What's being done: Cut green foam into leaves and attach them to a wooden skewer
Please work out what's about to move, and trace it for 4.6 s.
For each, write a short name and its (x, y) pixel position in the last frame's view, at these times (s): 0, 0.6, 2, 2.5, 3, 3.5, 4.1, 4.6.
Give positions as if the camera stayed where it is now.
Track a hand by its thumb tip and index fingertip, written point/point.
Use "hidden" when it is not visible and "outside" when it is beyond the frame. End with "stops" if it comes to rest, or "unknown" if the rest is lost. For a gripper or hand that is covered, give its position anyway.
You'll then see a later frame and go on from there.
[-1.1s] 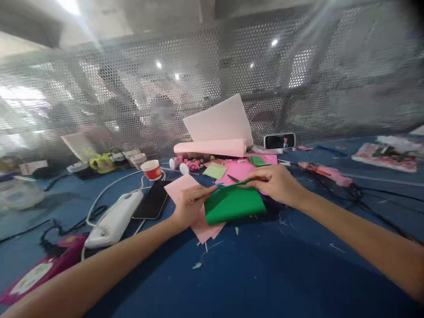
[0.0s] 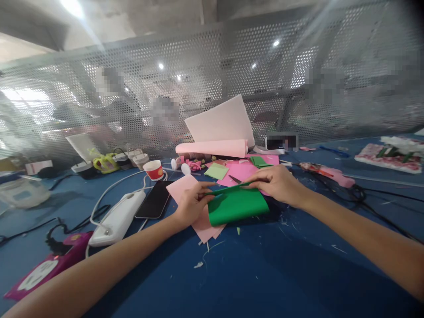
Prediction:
left hand: (212, 196)/(214, 185) (212, 194)/(218, 191) (208, 185)/(216, 180) (209, 185)/(217, 180) (209, 186)/(218, 181) (209, 185)/(214, 174) (209, 185)/(217, 180) (212, 186)/(219, 180)
right hand: (248, 183)/(242, 186) (246, 188)/(244, 187) (247, 180)/(240, 178) (249, 181)/(243, 178) (251, 179)/(242, 178) (253, 177)/(244, 167) (254, 177)/(246, 176) (252, 177)/(245, 180)

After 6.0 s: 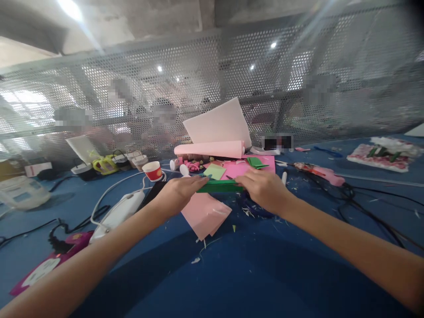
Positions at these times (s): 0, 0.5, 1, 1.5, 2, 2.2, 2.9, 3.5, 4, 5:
dark green foam sheet: (222, 186) (210, 208) (211, 211) (212, 210) (213, 210) (213, 211) (216, 213) stops
left hand: (192, 188)/(210, 181) (188, 231)/(204, 217) (190, 236)/(207, 222) (196, 228)/(209, 215) (200, 231)/(211, 218) (203, 234)/(210, 218) (211, 217)/(205, 216) (216, 224)/(226, 201) (216, 225)/(226, 200) (216, 229)/(225, 199)
right hand: (243, 180)/(236, 184) (234, 214)/(226, 212) (233, 221)/(228, 220) (233, 221)/(230, 222) unknown

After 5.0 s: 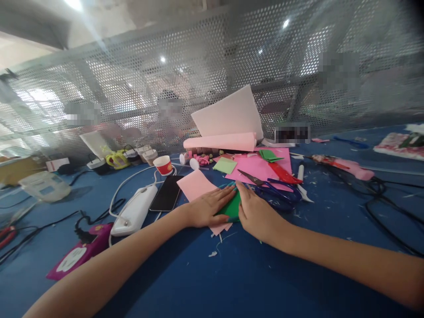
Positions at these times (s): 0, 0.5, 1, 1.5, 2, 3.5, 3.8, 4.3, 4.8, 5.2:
dark green foam sheet: (231, 207) (231, 208) (232, 209) (228, 207) (227, 206) (226, 172) (234, 164) (244, 164) (258, 156) (250, 164)
left hand: (232, 222)/(238, 193) (231, 221)/(238, 193) (232, 221)/(237, 193) (229, 221)/(229, 184) (220, 219)/(221, 186) (217, 164)/(216, 166) (235, 179)/(237, 178) (243, 187)/(247, 184) (242, 170)/(220, 142) (248, 181)/(241, 190)
right hand: (245, 206)/(236, 184) (247, 209)/(235, 184) (241, 204)/(235, 185) (238, 204)/(237, 189) (238, 207)/(236, 187) (251, 188)/(251, 176) (263, 165)/(254, 199) (251, 173)/(266, 198) (258, 166)/(253, 171) (253, 176)/(259, 192)

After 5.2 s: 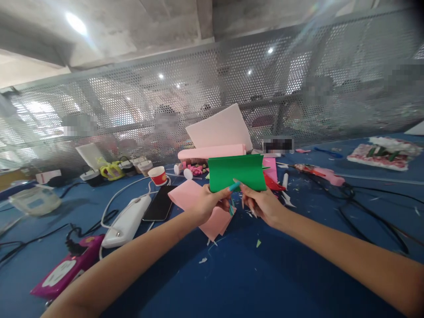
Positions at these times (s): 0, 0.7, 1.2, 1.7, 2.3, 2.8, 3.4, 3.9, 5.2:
dark green foam sheet: (237, 173) (228, 178) (227, 180) (224, 184) (227, 180) (229, 179) (240, 186) (239, 193) (239, 194)
left hand: (235, 188)/(230, 197) (234, 193)/(234, 206) (233, 193)/(231, 209) (233, 192)/(232, 213) (225, 188)/(226, 212) (216, 182)/(224, 212) (225, 196)/(235, 217) (222, 181)/(226, 174) (219, 181)/(227, 174)
right hand: (239, 184)/(245, 199) (237, 188)/(241, 205) (236, 191)/(240, 210) (235, 194)/(240, 210) (236, 190)/(245, 208) (240, 186)/(248, 206) (250, 173)/(245, 176) (246, 177)/(244, 175) (249, 174)/(246, 169)

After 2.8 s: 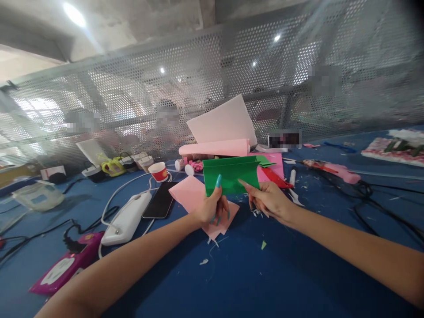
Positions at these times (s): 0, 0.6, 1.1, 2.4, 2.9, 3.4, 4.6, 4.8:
dark green foam sheet: (231, 176) (244, 183) (243, 191) stops
left hand: (218, 179)/(226, 210) (228, 195)/(237, 216) (224, 178)/(228, 170) (221, 178)/(230, 171) stops
right hand: (243, 184)/(252, 204) (255, 170)/(248, 173) (250, 174)/(248, 171) (253, 171)/(250, 165) (255, 173)/(249, 172) stops

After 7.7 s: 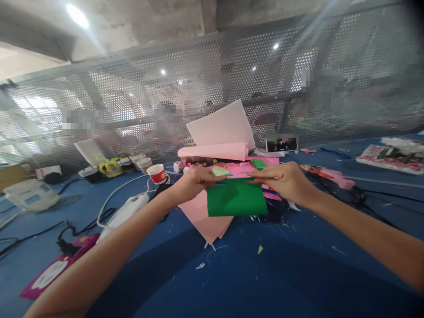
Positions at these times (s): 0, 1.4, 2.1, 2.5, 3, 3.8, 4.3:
dark green foam sheet: (237, 198) (237, 195) (234, 196) (237, 202) (237, 211) (219, 214) (219, 212)
left hand: (216, 182)/(228, 178) (213, 179)/(225, 175) (214, 178)/(225, 177) (215, 181)/(228, 181) (220, 188)/(231, 189) (199, 231)/(214, 225) (201, 223)/(213, 222)
right hand: (259, 178)/(245, 179) (257, 174)/(250, 156) (255, 176)/(245, 179) (249, 187)/(252, 190) (246, 206)/(263, 206) (234, 226)/(237, 228) (227, 230)/(240, 231)

